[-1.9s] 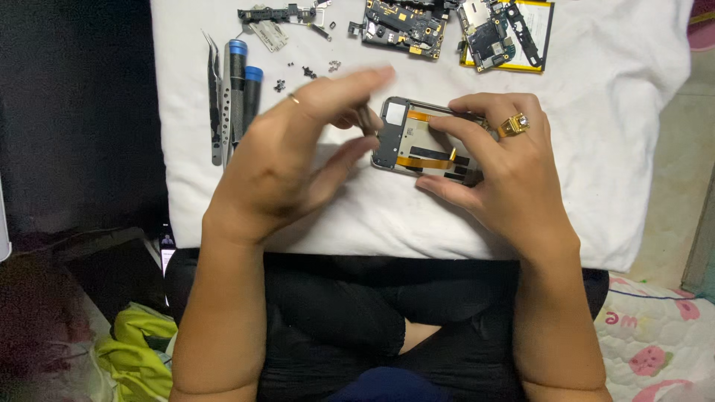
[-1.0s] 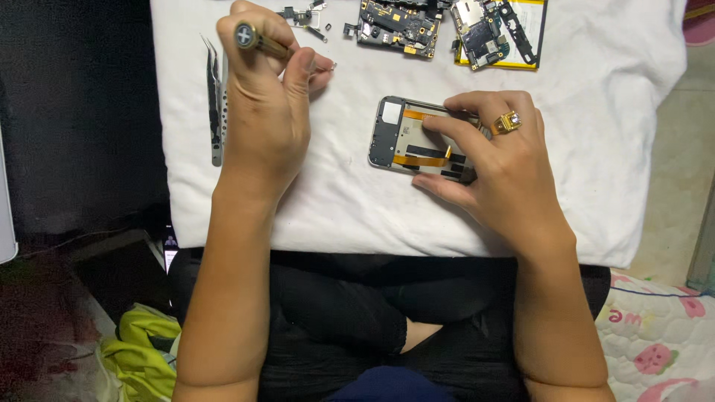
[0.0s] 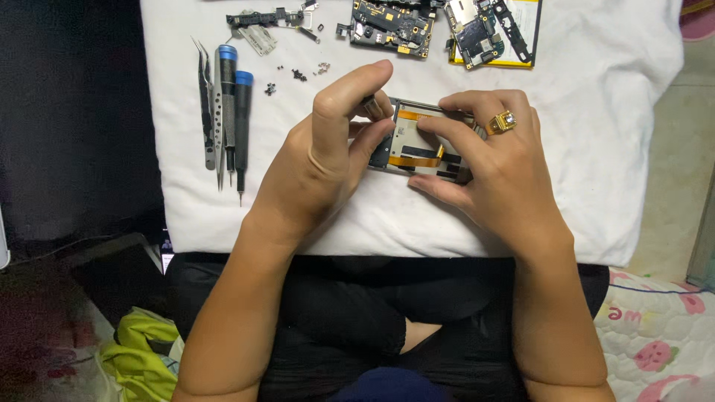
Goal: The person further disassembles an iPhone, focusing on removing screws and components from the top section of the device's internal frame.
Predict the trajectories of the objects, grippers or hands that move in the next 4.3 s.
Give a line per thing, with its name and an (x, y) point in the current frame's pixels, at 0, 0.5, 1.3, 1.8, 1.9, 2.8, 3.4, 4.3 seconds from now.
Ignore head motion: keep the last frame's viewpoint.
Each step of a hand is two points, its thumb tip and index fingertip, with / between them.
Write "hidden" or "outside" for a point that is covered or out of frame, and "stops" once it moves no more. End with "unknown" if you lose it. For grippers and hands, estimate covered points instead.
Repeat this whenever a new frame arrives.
left hand: (383, 125)/(376, 71) (394, 132)/(423, 93) (413, 126)/(433, 86) (397, 127)/(428, 89) (392, 126)/(434, 90) (401, 123)/(443, 92) (393, 123)/(429, 83) (403, 120)/(429, 84)
right hand: (408, 179)/(424, 124) (409, 177)/(423, 122) (407, 177)/(422, 123) (406, 176)/(423, 121) (406, 176)/(424, 126) (408, 175)/(432, 124) (420, 177)/(442, 107) (459, 121)/(464, 118)

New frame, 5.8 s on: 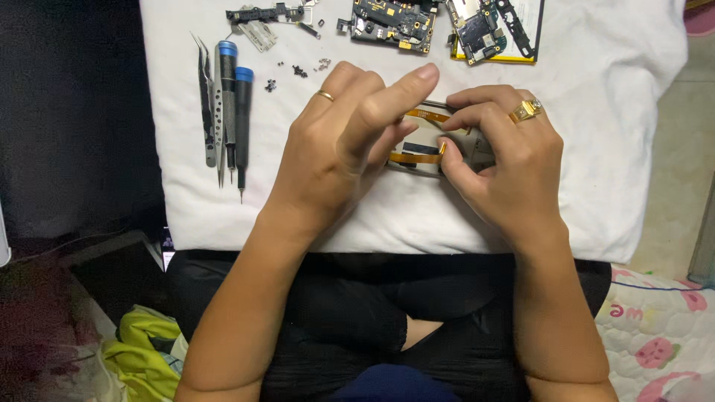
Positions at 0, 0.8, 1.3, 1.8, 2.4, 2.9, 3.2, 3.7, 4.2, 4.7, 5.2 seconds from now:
gold precision screwdriver: hidden hidden hidden (392, 112) (392, 112) (385, 111) (332, 71) (368, 89) (369, 90) (364, 86) (362, 85)
left hand: (408, 109)/(422, 74) (412, 113)/(434, 83) (412, 110)/(417, 76) (404, 111)/(410, 67) (402, 114)/(409, 67) (398, 111)/(398, 72) (361, 84)/(341, 36) (385, 110)/(378, 75) (383, 109)/(378, 77) (383, 108)/(373, 74) (379, 107)/(369, 75)

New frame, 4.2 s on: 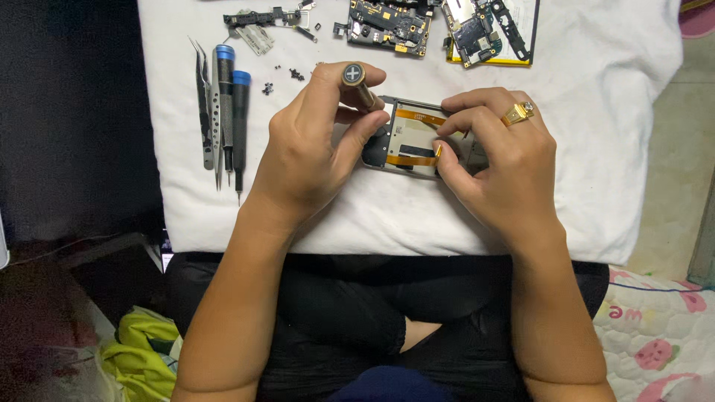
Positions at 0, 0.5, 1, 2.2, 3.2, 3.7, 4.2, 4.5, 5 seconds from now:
gold precision screwdriver: (364, 93) (360, 89) (357, 87) (235, 44) (241, 44) (362, 111) (380, 122) (379, 127) (377, 136)
left hand: (378, 111)/(373, 79) (379, 110)/(368, 76) (375, 109)/(364, 78) (252, 31)/(242, 37) (258, 33)/(246, 38) (377, 130)/(352, 68) (391, 135)/(380, 84) (382, 147)/(407, 122) (381, 139)/(394, 109)
right hand: (447, 139)/(448, 135) (445, 141)/(448, 134) (445, 140)/(448, 135) (442, 141)/(445, 138) (442, 143)/(442, 139) (411, 185)/(432, 113) (412, 177)/(432, 116) stops

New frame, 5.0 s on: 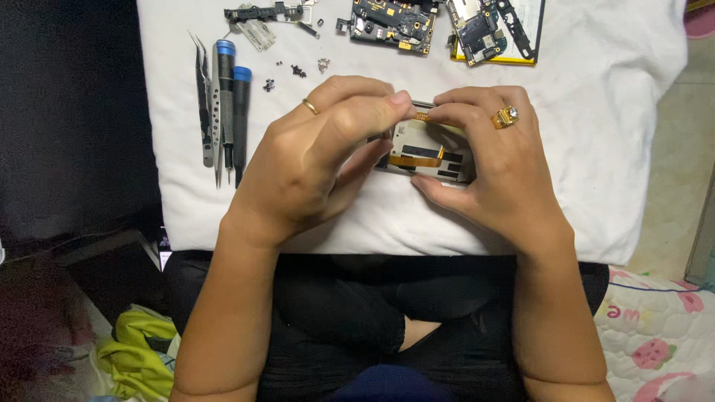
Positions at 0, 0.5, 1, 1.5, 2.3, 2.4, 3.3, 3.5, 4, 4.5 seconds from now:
gold precision screwdriver: (382, 134) (381, 133) (381, 131) (380, 129) (382, 129) (383, 132) (319, 72) (365, 97) (372, 105) (389, 130)
left hand: (385, 137)/(400, 107) (387, 137)/(410, 109) (394, 137)/(398, 96) (384, 136)/(395, 96) (384, 137)/(402, 95) (386, 135)/(410, 96) (350, 88)/(325, 43) (380, 124)/(376, 77) (385, 132)/(382, 84) (397, 140)/(405, 92)
right hand: (413, 176)/(431, 114) (413, 173)/(433, 115) (414, 176)/(434, 116) (412, 171)/(402, 129) (410, 173)/(408, 129) (412, 170)/(406, 128) stops

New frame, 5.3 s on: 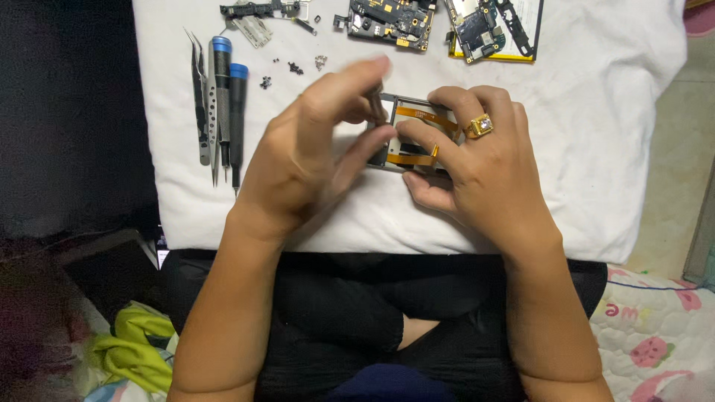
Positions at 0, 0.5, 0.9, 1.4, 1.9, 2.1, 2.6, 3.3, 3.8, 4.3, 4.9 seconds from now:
gold precision screwdriver: (377, 105) (256, 28) (254, 30) (377, 120) (382, 131) hidden hidden hidden hidden hidden hidden
left hand: (390, 128)/(364, 71) (280, 31)/(262, 18) (277, 31)/(266, 26) (387, 145)/(374, 80) (392, 151)/(396, 94) (389, 160)/(421, 117) (386, 158)/(422, 132) (385, 149)/(414, 129) (392, 144)/(404, 125) (386, 147)/(401, 125) (386, 147)/(406, 112)
right hand: (406, 169)/(403, 127) (409, 169)/(407, 128) (409, 170)/(406, 127) (407, 167)/(407, 127) (406, 166)/(409, 130) (405, 166)/(421, 121) (404, 168)/(423, 123) (404, 167)/(421, 129) (404, 165)/(409, 118) stops

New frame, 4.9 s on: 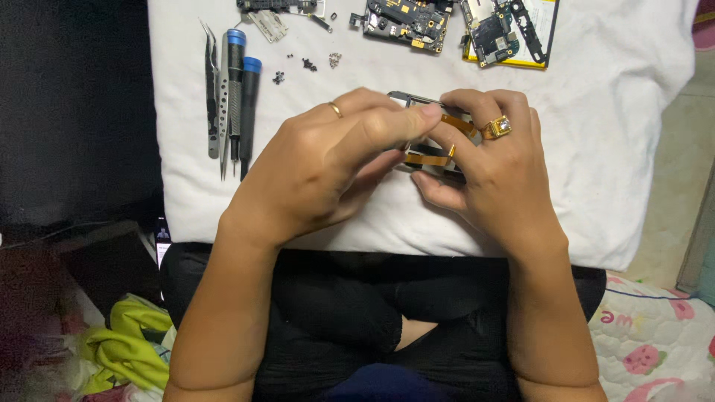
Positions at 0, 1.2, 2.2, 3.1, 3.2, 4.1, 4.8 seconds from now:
gold precision screwdriver: hidden (292, 27) (386, 123) (387, 126) (384, 130) (342, 92) (378, 122)
black speaker cover with silver patch: hidden hidden (391, 135) (389, 131) (389, 133) (381, 96) (449, 131)
left hand: (401, 147)/(426, 113) (318, 36)/(303, 25) (394, 174)/(400, 98) (387, 158)/(380, 119) (386, 158)/(377, 121) (345, 95)/(346, 89) (407, 126)/(409, 112)
right hand: (414, 167)/(425, 119) (418, 168)/(422, 127) (418, 169)/(423, 127) (417, 167)/(425, 127) (417, 169)/(425, 128) (417, 167)/(426, 127) (470, 138)/(486, 109)

